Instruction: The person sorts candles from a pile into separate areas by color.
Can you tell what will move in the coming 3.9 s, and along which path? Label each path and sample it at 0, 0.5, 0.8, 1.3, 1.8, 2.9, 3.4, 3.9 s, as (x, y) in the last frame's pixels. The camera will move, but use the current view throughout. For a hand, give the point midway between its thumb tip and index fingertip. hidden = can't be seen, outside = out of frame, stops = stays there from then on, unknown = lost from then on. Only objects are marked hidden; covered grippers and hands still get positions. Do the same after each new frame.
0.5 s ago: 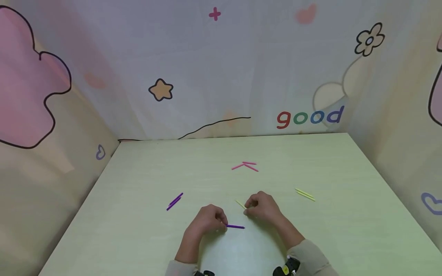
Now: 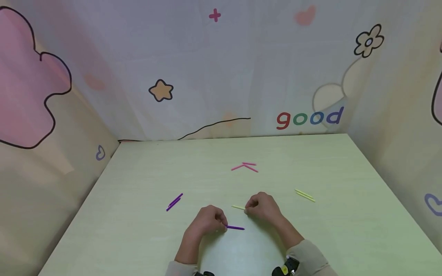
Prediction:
purple candle: (235, 228) (235, 228) (235, 228) (235, 227) (227, 223) (207, 217) (199, 213) (192, 210)
left hand: (228, 221) (228, 221) (228, 221) (228, 221) (220, 218) (203, 212) (195, 210) (188, 209)

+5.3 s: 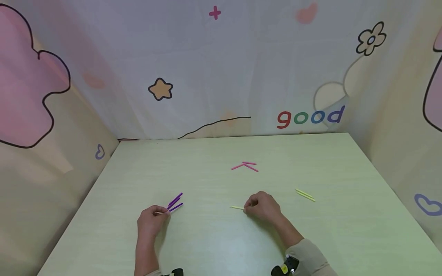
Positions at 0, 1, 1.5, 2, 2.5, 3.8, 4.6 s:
yellow candle: (239, 208) (239, 208) (239, 208) (241, 205) (251, 205) (289, 199) (306, 199)
left hand: (173, 208) (174, 210) (180, 207) (187, 206) (202, 206) (229, 201) (241, 201)
right hand: (246, 204) (247, 205) (247, 204) (248, 202) (256, 203) (292, 200) (311, 199)

